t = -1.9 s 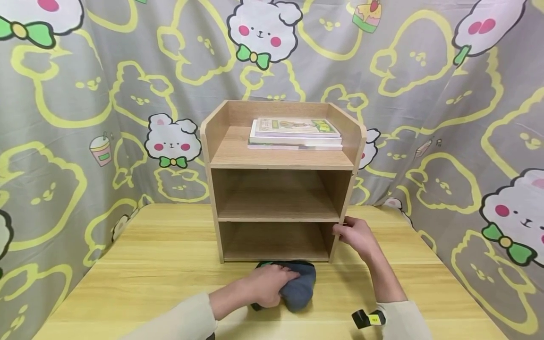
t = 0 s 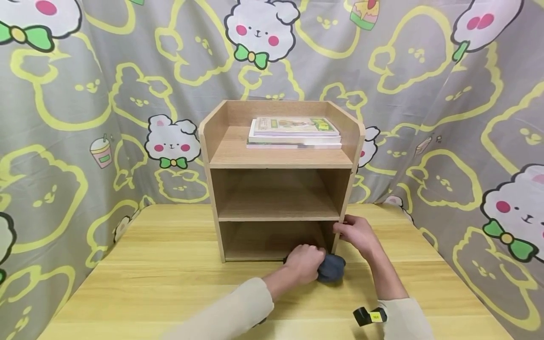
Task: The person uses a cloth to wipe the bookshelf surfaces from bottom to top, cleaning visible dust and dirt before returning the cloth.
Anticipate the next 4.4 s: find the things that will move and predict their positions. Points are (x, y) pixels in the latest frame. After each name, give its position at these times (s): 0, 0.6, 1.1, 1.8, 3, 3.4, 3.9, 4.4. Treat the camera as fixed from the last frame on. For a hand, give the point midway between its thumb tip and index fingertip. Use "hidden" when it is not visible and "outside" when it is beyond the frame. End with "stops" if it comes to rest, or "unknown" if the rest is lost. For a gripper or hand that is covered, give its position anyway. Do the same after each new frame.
dark blue and green cleaning cloth: (328, 267) (286, 263) (255, 263) (252, 218) (314, 222) (256, 224) (233, 178) (246, 171)
left hand: (316, 267) (268, 266) (237, 265) (237, 215) (299, 224) (241, 223) (216, 177) (239, 173)

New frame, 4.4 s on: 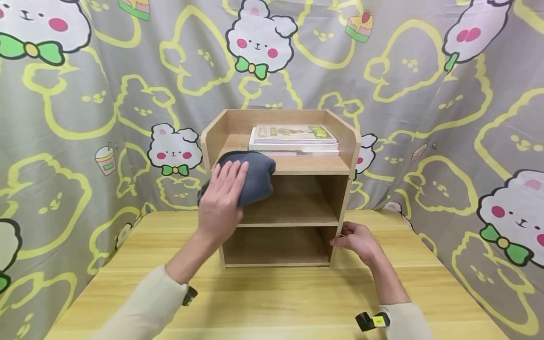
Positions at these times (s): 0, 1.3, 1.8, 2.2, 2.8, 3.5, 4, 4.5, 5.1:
dark blue and green cleaning cloth: (246, 178) (326, 237) (296, 283) (291, 285) (282, 286) (282, 286) (282, 286) (276, 287) (330, 276)
left hand: (240, 180) (319, 240) (290, 290) (293, 272) (211, 196) (226, 213) stops
right hand: (333, 236) (340, 236) (334, 235) (334, 235) (334, 236) (335, 245) (285, 269) (283, 289) (339, 279)

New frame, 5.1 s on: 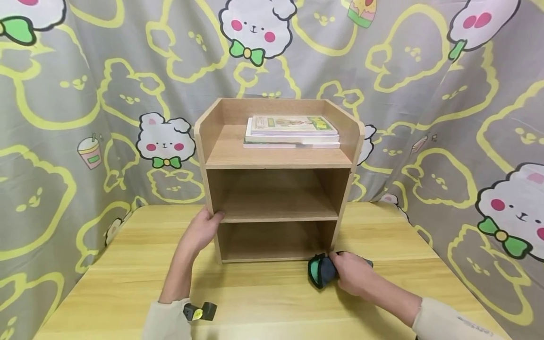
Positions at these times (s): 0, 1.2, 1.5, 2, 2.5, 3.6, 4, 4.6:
dark blue and green cleaning cloth: (328, 270) (355, 192) (366, 157) (383, 139) (348, 236) (339, 248) (355, 195) (374, 133)
right hand: (338, 273) (367, 195) (373, 157) (388, 141) (351, 240) (341, 249) (357, 195) (380, 123)

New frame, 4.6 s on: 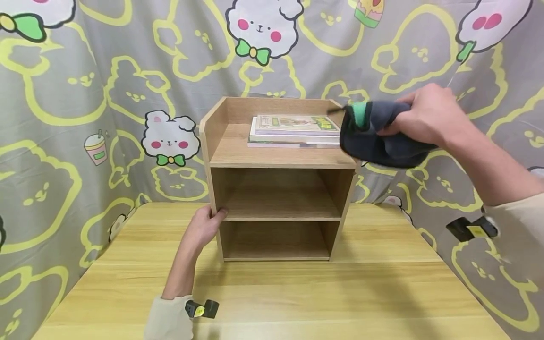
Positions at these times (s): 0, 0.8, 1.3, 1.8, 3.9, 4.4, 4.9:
dark blue and green cleaning cloth: (379, 134) (354, 131) (352, 114) (370, 112) (357, 220) (346, 249) (355, 222)
right hand: (386, 124) (369, 131) (366, 117) (367, 101) (356, 202) (344, 237) (353, 205)

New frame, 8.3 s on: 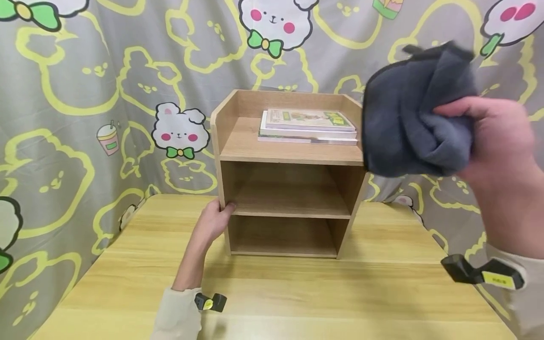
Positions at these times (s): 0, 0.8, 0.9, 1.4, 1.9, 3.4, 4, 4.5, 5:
dark blue and green cleaning cloth: (416, 113) (278, 265) (275, 275) (280, 283) (286, 286) (286, 286) (286, 286) (286, 286) (296, 286)
left hand: (233, 203) (233, 204) (233, 202) (232, 200) (232, 202) (233, 200) (230, 230) (283, 260) (302, 296)
right hand: (422, 100) (279, 266) (275, 274) (270, 287) (295, 224) (345, 203) stops

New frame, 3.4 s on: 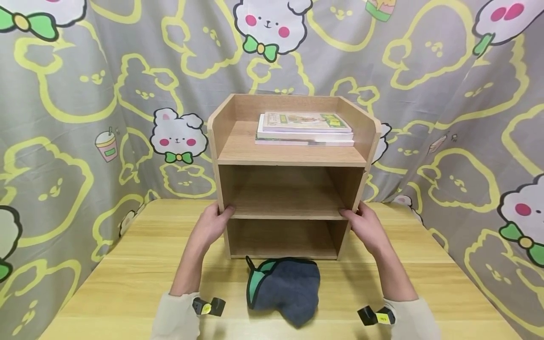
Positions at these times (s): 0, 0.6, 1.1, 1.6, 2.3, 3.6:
dark blue and green cleaning cloth: (286, 288) (286, 288) (286, 288) (296, 289) (268, 228) (215, 244)
left hand: (231, 204) (229, 234) (283, 263) (303, 298) (271, 228) (221, 230)

